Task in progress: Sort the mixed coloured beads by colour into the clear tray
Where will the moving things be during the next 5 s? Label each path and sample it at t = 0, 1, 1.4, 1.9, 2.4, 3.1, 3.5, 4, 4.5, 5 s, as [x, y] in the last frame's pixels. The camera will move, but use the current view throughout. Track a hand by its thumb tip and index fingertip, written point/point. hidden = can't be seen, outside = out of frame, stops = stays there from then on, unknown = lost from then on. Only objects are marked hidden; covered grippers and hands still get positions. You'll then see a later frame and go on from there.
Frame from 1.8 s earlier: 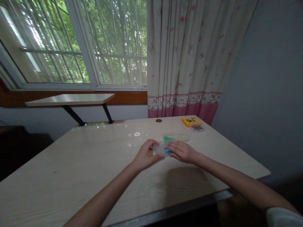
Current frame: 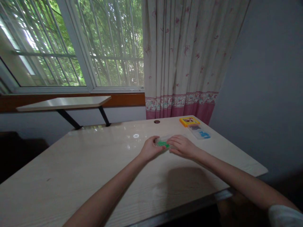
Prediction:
clear box for green beads: [164, 144] [208, 143] stops
clear box for yellow beads: [182, 138] [182, 138] [182, 138] [176, 139] [162, 150] [221, 155] [221, 150] stops
left hand: [165, 147]/[160, 138] [156, 154]/[158, 151] [157, 155]/[159, 153] [157, 152]/[159, 152] [161, 154]/[157, 147] [160, 155]/[160, 152] [160, 155]/[161, 153] [144, 146]/[141, 141] stops
right hand: [171, 151]/[167, 144] [216, 148]/[212, 144] [204, 144]/[203, 140] [177, 145]/[175, 135] [167, 154]/[165, 141] [226, 153]/[225, 155] [223, 148]/[229, 153] [165, 142]/[166, 134] unknown

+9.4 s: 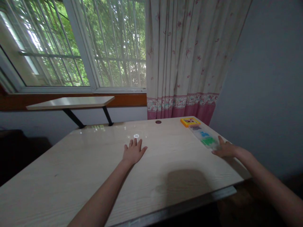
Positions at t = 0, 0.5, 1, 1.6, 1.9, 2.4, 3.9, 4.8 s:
clear box for yellow beads: [220, 151] [164, 144] [120, 136] [116, 141] [117, 141] [118, 141] [121, 139] [114, 138]
left hand: [146, 147]/[141, 140] [148, 144]/[148, 144] [121, 136]/[118, 130] [120, 141]/[117, 135] [121, 143]/[118, 135] [122, 144]/[118, 136] [115, 143]/[116, 140] [118, 137]/[110, 136]
right hand: [213, 151]/[219, 136] [163, 149]/[161, 138] [124, 129]/[120, 134] [120, 145]/[119, 138] [121, 147]/[120, 137] [120, 148]/[121, 138] [131, 140]/[127, 135] [122, 141]/[118, 136]

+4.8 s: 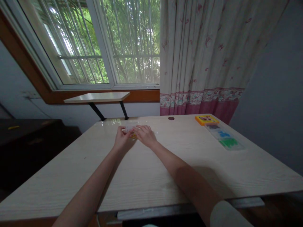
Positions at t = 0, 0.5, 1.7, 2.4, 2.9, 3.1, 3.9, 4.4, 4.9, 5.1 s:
clear box for green beads: [231, 144] [231, 144] [212, 149] [130, 132] [136, 132] [136, 132] [134, 133] [134, 133] [133, 131] [131, 127]
clear box for yellow beads: [130, 131] [122, 133] [122, 127] [121, 128] [121, 128] [121, 128] [121, 128] hidden hidden hidden
left hand: [134, 130]/[127, 128] [120, 129]/[117, 133] [122, 130]/[121, 124] [137, 139]/[136, 127] [138, 137]/[135, 125] [137, 137]/[136, 127] [136, 137]/[135, 128] [132, 138]/[134, 126] [128, 136]/[133, 128] [131, 134]/[130, 122]
right hand: [137, 134]/[134, 128] [163, 137]/[159, 136] [214, 155]/[209, 147] [135, 139]/[132, 124] [139, 139]/[138, 125] [139, 139]/[138, 125] [137, 139]/[136, 126] [141, 136]/[138, 126] [143, 136]/[139, 126] [141, 134]/[139, 124]

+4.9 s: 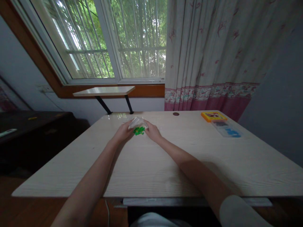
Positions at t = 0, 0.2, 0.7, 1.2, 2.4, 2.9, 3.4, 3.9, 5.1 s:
clear box for blue beads: [230, 132] [230, 132] [230, 132] [230, 132] [226, 130] [220, 138] [150, 124] [136, 126] [138, 127]
clear box for green beads: [138, 124] [135, 120] [130, 116] [121, 124] [124, 123] [122, 123] stops
left hand: [133, 130]/[137, 121] [135, 128]/[135, 115] [131, 120]/[128, 114] [120, 123]/[110, 121] [126, 124]/[125, 121] [132, 125]/[134, 123] [134, 129]/[139, 121] [140, 132]/[138, 119] [141, 132]/[140, 121]
right hand: [147, 130]/[143, 120] [145, 128]/[144, 118] [142, 132]/[137, 123] [144, 132]/[139, 128] [224, 134]/[227, 129] [222, 142]/[219, 133] [151, 127]/[149, 116] [141, 132]/[137, 118] [144, 133]/[140, 120]

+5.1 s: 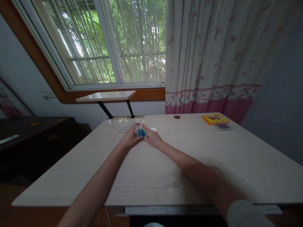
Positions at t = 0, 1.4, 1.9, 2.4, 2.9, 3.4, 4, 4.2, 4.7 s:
clear box for blue beads: [140, 132] [138, 125] [103, 138] [119, 139] [121, 137] [119, 138] stops
clear box of dark purple beads: [223, 127] [223, 127] [220, 128] [217, 128] [193, 135] [160, 128] [142, 128] [142, 129] [143, 130]
left hand: [143, 136]/[142, 126] [141, 128]/[138, 122] [104, 134]/[100, 132] [113, 140]/[111, 137] [117, 136]/[115, 135] [142, 134]/[144, 126] [147, 136]/[144, 125] [145, 136]/[143, 124] [145, 136]/[142, 124]

